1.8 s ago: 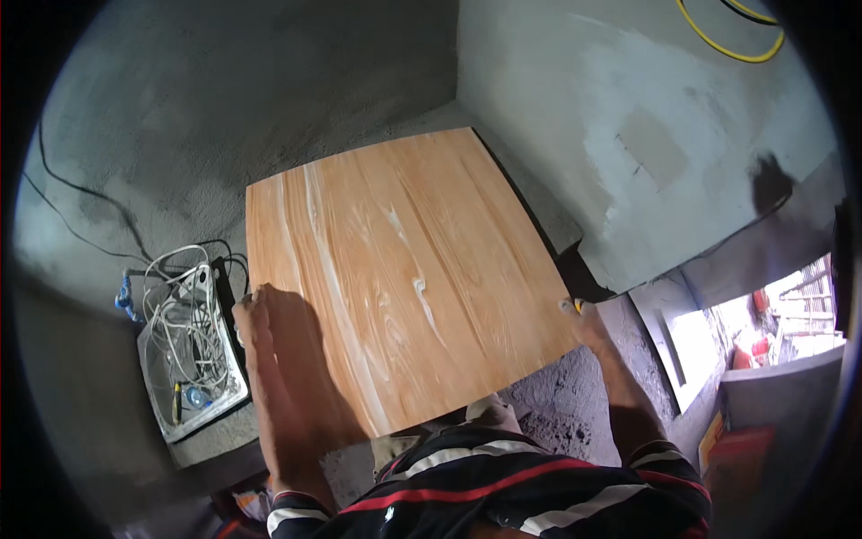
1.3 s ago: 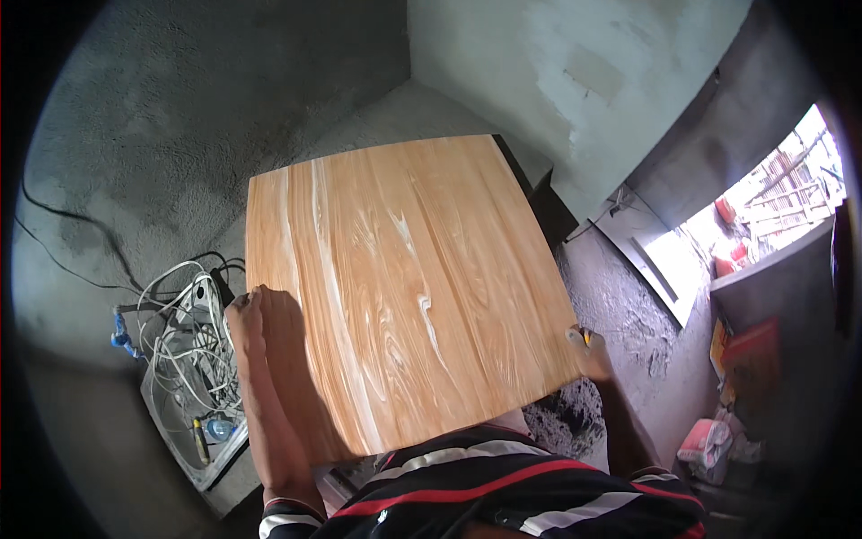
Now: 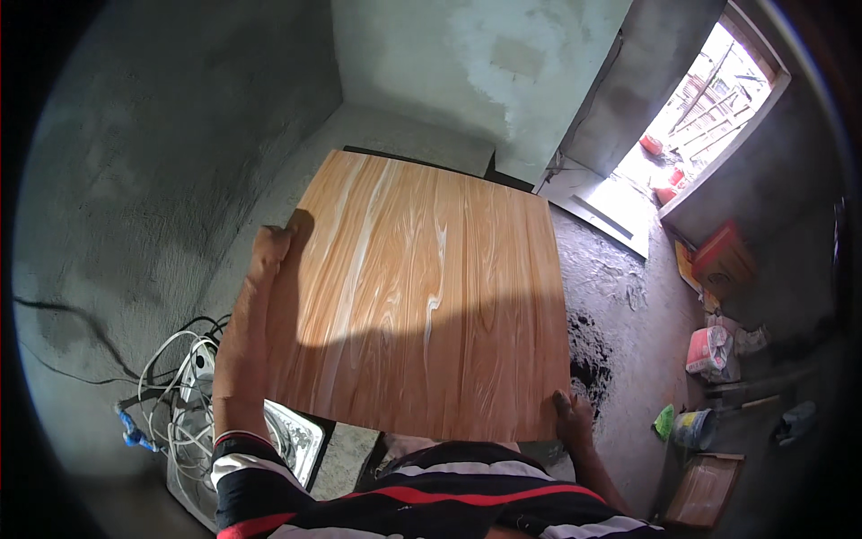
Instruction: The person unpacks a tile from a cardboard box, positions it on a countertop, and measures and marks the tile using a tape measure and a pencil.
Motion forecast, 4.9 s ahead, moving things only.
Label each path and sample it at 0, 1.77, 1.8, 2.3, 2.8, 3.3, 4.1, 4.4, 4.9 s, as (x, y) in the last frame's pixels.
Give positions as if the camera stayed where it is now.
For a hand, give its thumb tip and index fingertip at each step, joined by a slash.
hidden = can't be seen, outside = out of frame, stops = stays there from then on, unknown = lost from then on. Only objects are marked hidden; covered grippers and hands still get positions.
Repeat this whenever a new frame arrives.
wood-grain tile: (426, 290) (403, 291) (402, 294) (403, 298) (399, 300) (397, 302) (406, 285) (396, 261) (379, 231)
yellow pencil: hidden hidden hidden (526, 396) (586, 344) (535, 188) (511, 204) (507, 184) (495, 164)
left hand: (294, 226)/(289, 241) (347, 437)/(340, 444) (363, 439)/(361, 449) (371, 393)/(385, 401) (374, 397)/(387, 405) (377, 396)/(386, 401) (359, 407)/(374, 415) (343, 378)/(350, 388) (317, 332)/(323, 335)
right hand: (559, 394)/(559, 405) (520, 395)/(506, 400) (520, 395)/(504, 400) (520, 388)/(503, 395) (568, 322)/(562, 341) (519, 188)/(528, 191) (474, 184)/(487, 194) (473, 164)/(487, 176) (460, 141)/(475, 153)

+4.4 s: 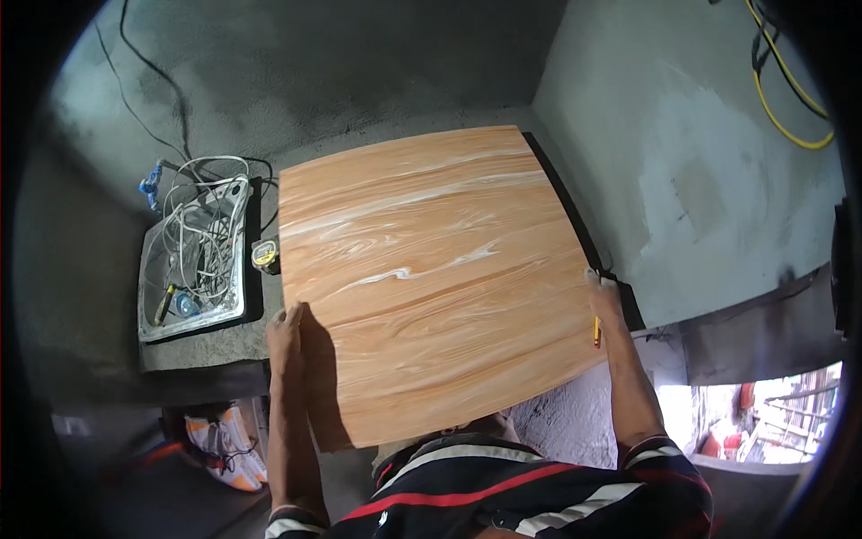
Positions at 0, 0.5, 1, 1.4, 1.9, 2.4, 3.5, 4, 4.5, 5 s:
wood-grain tile: (431, 276) (453, 244) (450, 246) (450, 245) (452, 248) (448, 241) (452, 239) (457, 227) (460, 229) (464, 235)
yellow pencil: (597, 318) (608, 290) (602, 287) (601, 253) (573, 308) (533, 370) (544, 365) (550, 353) (555, 351) (534, 384)
left hand: (299, 304)/(301, 314) (326, 257)/(330, 263) (325, 257)/(331, 268) (317, 253)/(329, 267) (315, 251)/(324, 260) (330, 249)/(319, 277) (339, 352)/(348, 367) (347, 337)/(358, 348) (355, 340)/(368, 352) (358, 384)/(362, 387)
right hand: (589, 271)/(591, 293) (600, 239)/(604, 263) (594, 242)/(599, 263) (591, 243)/(599, 250) (560, 326)/(559, 329) (540, 330)/(534, 334) (546, 328)/(541, 331) (556, 314)/(551, 320) (560, 313)/(552, 320) (545, 341)/(533, 350)

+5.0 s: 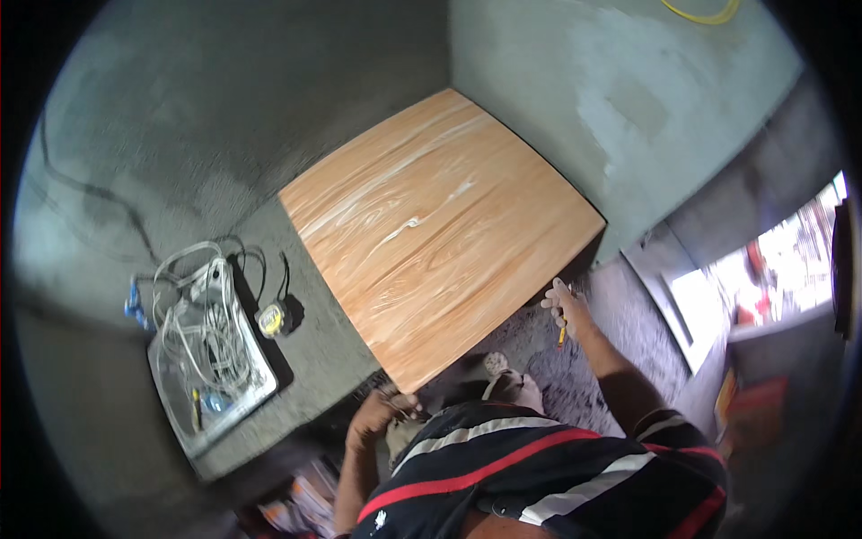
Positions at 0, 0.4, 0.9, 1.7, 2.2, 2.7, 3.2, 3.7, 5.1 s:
yellow pencil: (564, 325) (544, 413) hidden hidden hidden hidden (560, 353) (610, 269) (601, 222)
left hand: (412, 398)/(415, 399) (400, 349)/(391, 320) (440, 292)/(433, 254) (500, 423)/(515, 388) (398, 292)/(384, 256) (393, 286)/(381, 256) (338, 251)/(326, 245) (324, 264)/(320, 268) (386, 355)/(399, 349)
right hand: (556, 282)/(549, 295) (531, 408)/(545, 423) (541, 461)/(544, 462) (546, 461)/(550, 467) (524, 425)/(531, 418) (533, 435)/(538, 439) (572, 304)/(553, 315) (605, 236)/(596, 249) (585, 217)/(591, 230)

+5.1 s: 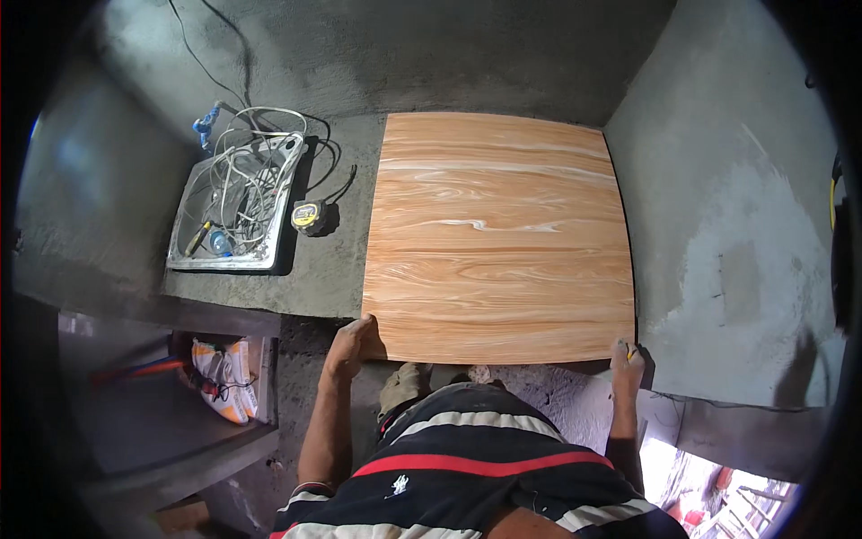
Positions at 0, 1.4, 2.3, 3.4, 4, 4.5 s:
wood-grain tile: (498, 232) (499, 243) (495, 250) stops
yellow pencil: (629, 354) (588, 383) (578, 391) (573, 393) (567, 408) (438, 328)
left hand: (369, 316)/(384, 319) (372, 327)/(380, 337) (370, 325)/(377, 333) (368, 333)/(374, 339) (308, 262)/(299, 236) (318, 236)/(319, 196)
right hand: (620, 339)/(616, 354) (605, 352)/(599, 355) (605, 356)/(590, 359) (596, 361)/(581, 363) (579, 376)/(550, 399) (436, 288)/(439, 279)

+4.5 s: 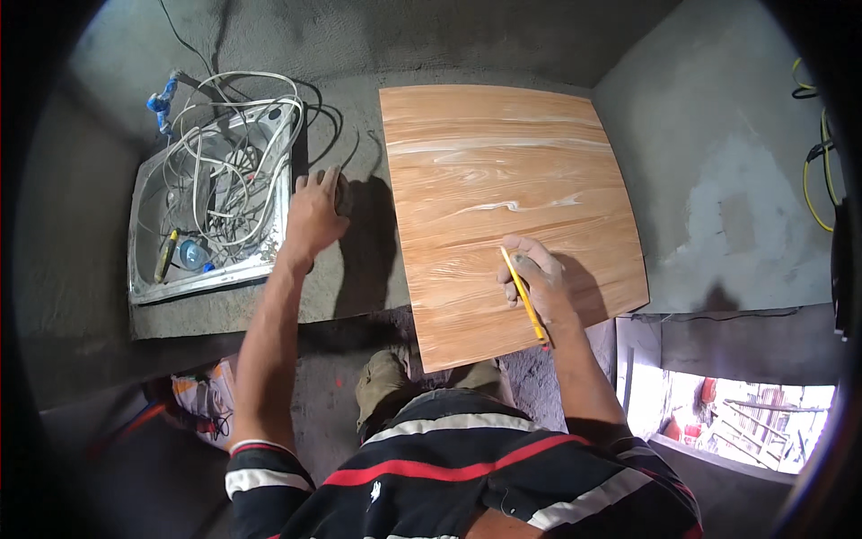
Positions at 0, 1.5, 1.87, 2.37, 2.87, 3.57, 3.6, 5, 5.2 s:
yellow pencil: (524, 296) (429, 115) (421, 114) (500, 145) (504, 177) (401, 201) (403, 196) (618, 127) (640, 115)
yellow and black tape measure: (334, 193) (357, 255) (356, 254) (361, 242) (370, 198) (383, 236) (384, 231) (467, 154) (399, 127)
left hand: (339, 218)/(336, 169) (379, 273)/(349, 237) (378, 274)/(349, 238) (385, 265)/(346, 230) (527, 405)/(549, 356) (376, 224)/(381, 203) (371, 213)/(382, 195) (449, 185)/(435, 163) (381, 150)/(366, 152)
right hand: (519, 256)/(510, 246) (412, 128)/(417, 138) (412, 130)/(421, 136) (479, 158)/(470, 162) (480, 195)/(472, 205) (407, 222)/(408, 225) (407, 217)/(405, 223) (603, 130)/(606, 142) (624, 113)/(624, 121)

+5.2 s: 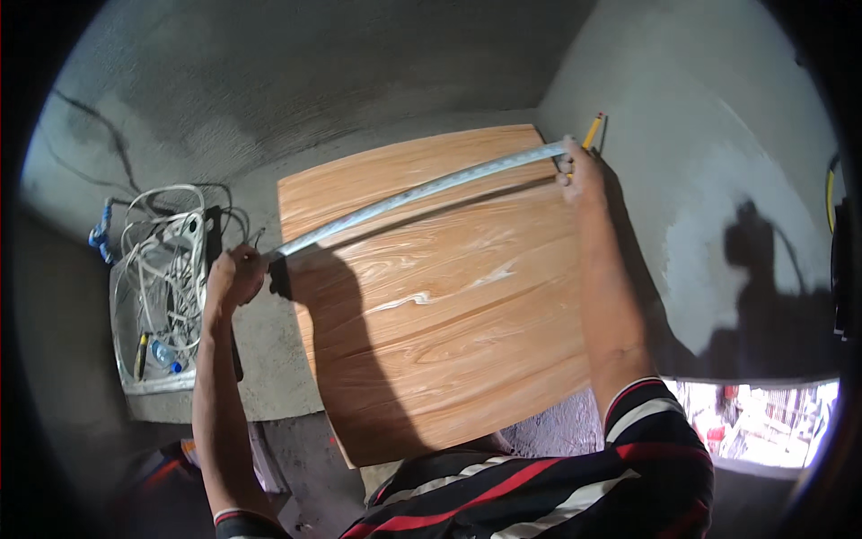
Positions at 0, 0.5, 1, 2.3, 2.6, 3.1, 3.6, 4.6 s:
yellow pencil: (590, 136) (563, 119) (541, 119) (366, 133) (332, 131) (326, 138) (330, 138) (579, 194)
yellow and black tape measure: (250, 265) (263, 197) (264, 192) (248, 206) (250, 206) (249, 207) (250, 206) (229, 313)
left hand: (274, 263)/(266, 263) (282, 192)/(272, 192) (283, 185)/(277, 186) (271, 197)/(252, 201) (273, 194)/(254, 199) (272, 196)/(255, 203) (273, 194)/(255, 203) (279, 300)/(266, 306)
right hand: (569, 138)/(571, 148) (559, 131)/(560, 135) (545, 129)/(551, 131) (345, 141)/(344, 144) (315, 155)/(321, 155) (313, 163)/(320, 162) (313, 162)/(320, 159) (536, 207)/(530, 200)

